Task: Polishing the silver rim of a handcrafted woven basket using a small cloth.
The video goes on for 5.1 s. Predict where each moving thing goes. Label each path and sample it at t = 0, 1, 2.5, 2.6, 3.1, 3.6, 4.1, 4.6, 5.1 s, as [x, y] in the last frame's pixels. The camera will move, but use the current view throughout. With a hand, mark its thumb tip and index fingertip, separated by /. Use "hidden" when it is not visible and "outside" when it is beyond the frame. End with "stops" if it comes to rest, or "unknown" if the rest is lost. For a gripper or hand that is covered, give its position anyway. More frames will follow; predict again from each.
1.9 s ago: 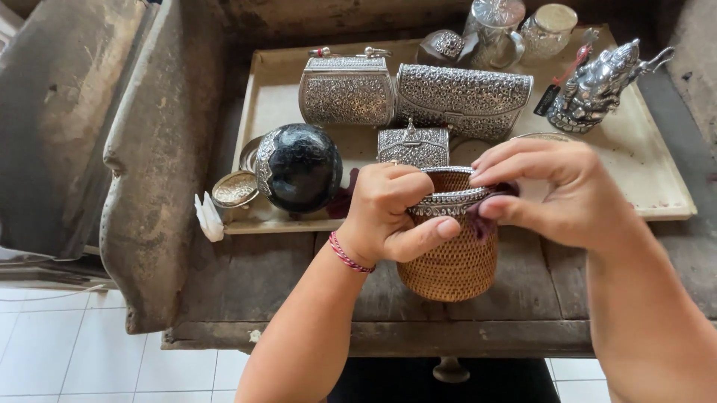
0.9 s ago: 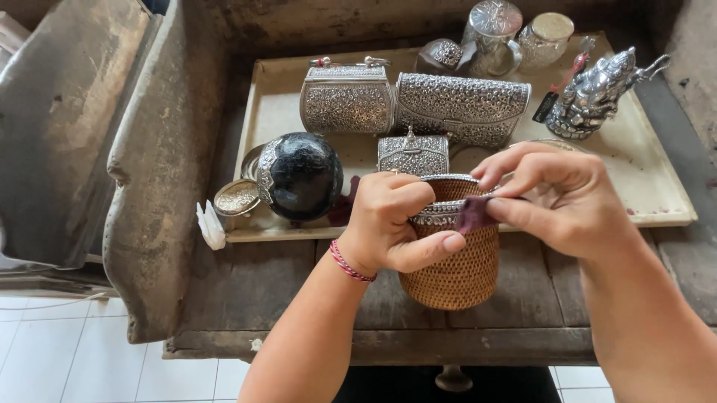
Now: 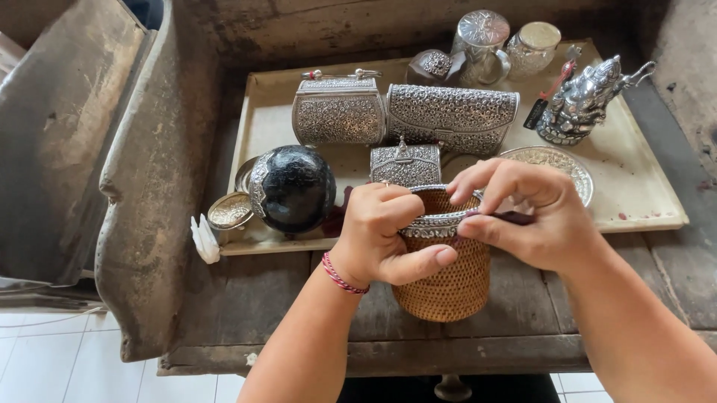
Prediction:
small maroon polishing cloth: [479, 217] [491, 195] [476, 226] [457, 232] [443, 236] [449, 234] [464, 237] [457, 234] [452, 228]
left hand: [452, 254]/[389, 233] [452, 242]/[391, 234] [460, 254]/[394, 238] [463, 257]/[395, 239] [468, 255]/[399, 241] [466, 260]/[398, 240] [470, 268]/[401, 246] [467, 260]/[397, 240] [463, 253]/[395, 236]
right hand: [464, 229]/[486, 220] [503, 203]/[506, 187] [483, 227]/[500, 220] [459, 240]/[483, 238] [450, 240]/[469, 242] [460, 232]/[482, 236] [463, 242]/[469, 219] [459, 239]/[466, 215] [462, 227]/[466, 205]

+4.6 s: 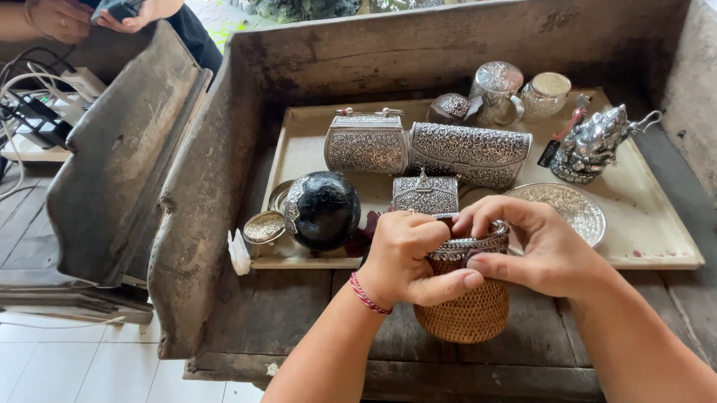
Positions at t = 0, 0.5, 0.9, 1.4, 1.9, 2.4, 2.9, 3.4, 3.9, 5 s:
small maroon polishing cloth: [470, 257] [466, 252] [456, 246] [458, 253] [442, 246] [451, 248] [448, 251] [453, 246] [469, 241] [462, 246]
left hand: [479, 278]/[415, 259] [475, 273]/[413, 255] [466, 270]/[411, 252] [455, 274]/[408, 250] [463, 280]/[417, 256] [465, 279]/[409, 251] [458, 275]/[411, 251] [458, 276]/[410, 248] [461, 277]/[408, 250] [470, 282]/[414, 254]
right hand: [472, 262]/[479, 240] [475, 252]/[479, 231] [468, 244]/[475, 239] [464, 257]/[473, 246] [444, 248]/[457, 242] [459, 247]/[462, 235] [458, 257]/[451, 225] [464, 248]/[460, 223] [478, 236]/[472, 224] [471, 250]/[476, 235]

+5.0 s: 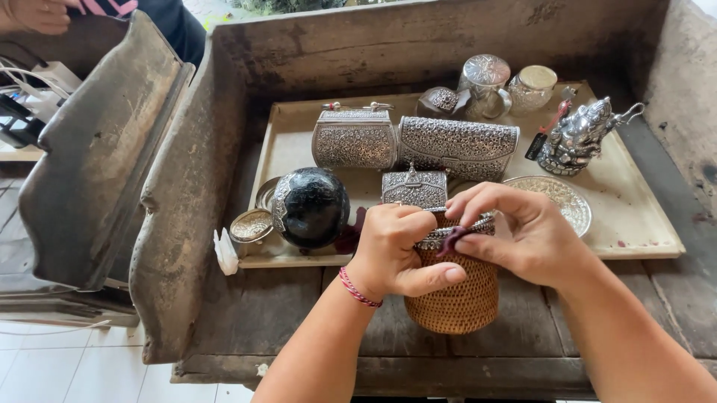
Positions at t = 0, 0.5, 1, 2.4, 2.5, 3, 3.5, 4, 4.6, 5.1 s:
small maroon polishing cloth: [453, 241] [458, 249] [471, 236] [477, 239] [474, 237] [461, 229] [458, 238] [463, 240] [466, 275] [473, 279]
left hand: [461, 277]/[405, 249] [466, 275]/[414, 257] [448, 259]/[418, 245] [446, 252]/[414, 240] [450, 233]/[432, 230] [445, 226]/[428, 244] [447, 219]/[421, 246] [446, 225]/[408, 249] [459, 247]/[407, 251] [464, 255]/[424, 256]
right hand: [461, 245]/[467, 229] [460, 252]/[460, 228] [474, 237]/[470, 223] [484, 241]/[474, 228] [477, 240]/[470, 228] [457, 241]/[457, 236] [450, 247]/[450, 239] [455, 248]/[453, 230] [448, 258]/[459, 238] [450, 262]/[467, 241]

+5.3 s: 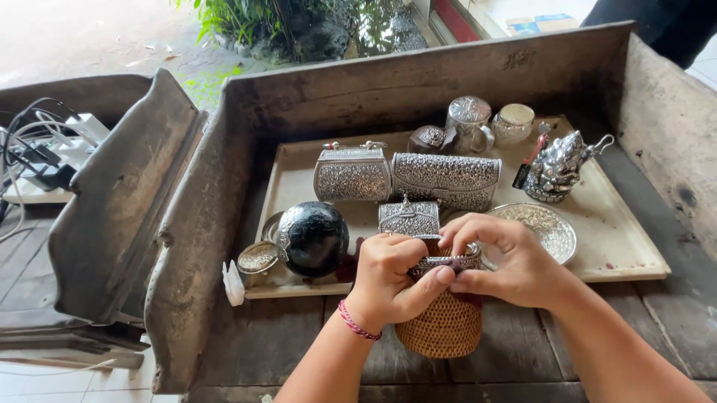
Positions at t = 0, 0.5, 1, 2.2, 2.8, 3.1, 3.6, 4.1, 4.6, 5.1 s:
small maroon polishing cloth: [464, 294] [457, 296] [449, 279] [473, 267] [474, 267] [449, 276] [448, 276] [442, 275] [446, 274] [459, 270]
left hand: [449, 274]/[416, 278] [451, 275]/[400, 277] [451, 280]/[403, 279] [453, 278]/[412, 276] [453, 277]/[400, 276] [456, 285]/[416, 278] [455, 283]/[416, 276] [454, 284]/[416, 277] [433, 291]/[402, 274] [437, 292]/[398, 272]
right hand: [447, 283]/[458, 262] [448, 283]/[442, 268] [446, 285]/[445, 270] [468, 274]/[460, 260] [472, 275]/[462, 254] [445, 284]/[451, 274] [444, 283]/[444, 267] [439, 285]/[442, 264] [439, 272]/[437, 258] [454, 266]/[453, 263]

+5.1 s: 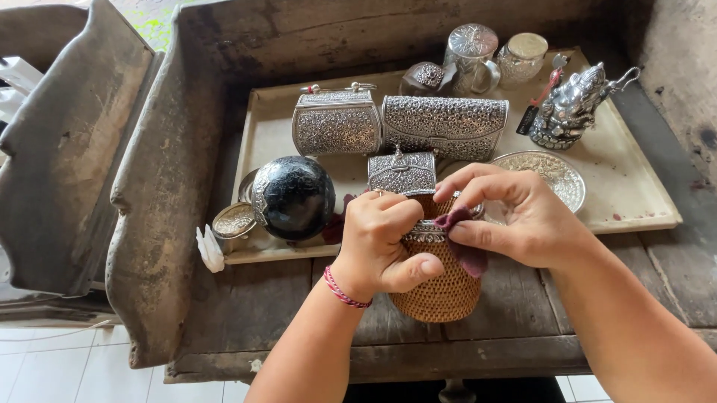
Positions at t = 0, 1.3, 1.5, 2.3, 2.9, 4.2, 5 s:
small maroon polishing cloth: [460, 235] [464, 237] [466, 233] [457, 232] [465, 235] [483, 229] [461, 235]
right hand: [455, 231]/[453, 227] [466, 250]/[463, 221] [463, 245]/[461, 220] [459, 241]/[459, 229] [466, 245]/[463, 224] [482, 240]/[467, 214] [466, 244]/[462, 227]

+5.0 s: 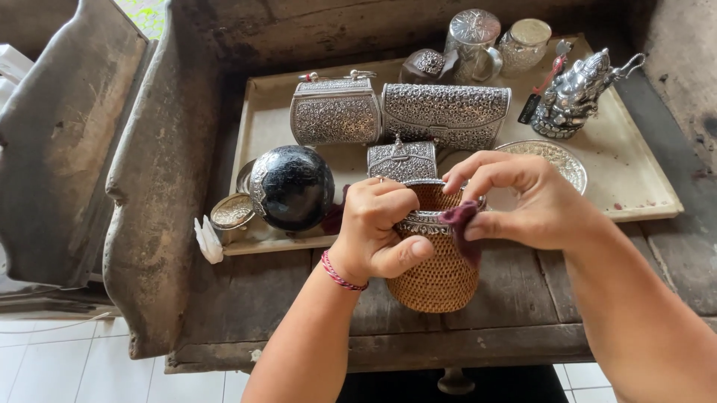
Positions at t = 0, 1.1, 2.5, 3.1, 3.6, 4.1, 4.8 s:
small maroon polishing cloth: [462, 224] [474, 222] [449, 234] [468, 234] [472, 234] [472, 230] [463, 243]
left hand: [429, 247]/[386, 228] [421, 206]/[381, 230] [420, 207]/[380, 228] [441, 215]/[399, 240] [443, 228]/[396, 241] [453, 228]/[399, 242] [462, 255]/[400, 248]
right hand: [467, 232]/[463, 215] [472, 238]/[464, 214] [456, 244]/[437, 203] [465, 246]/[468, 229] [469, 244]/[470, 221] [463, 243]/[455, 208] [462, 249]/[441, 201]

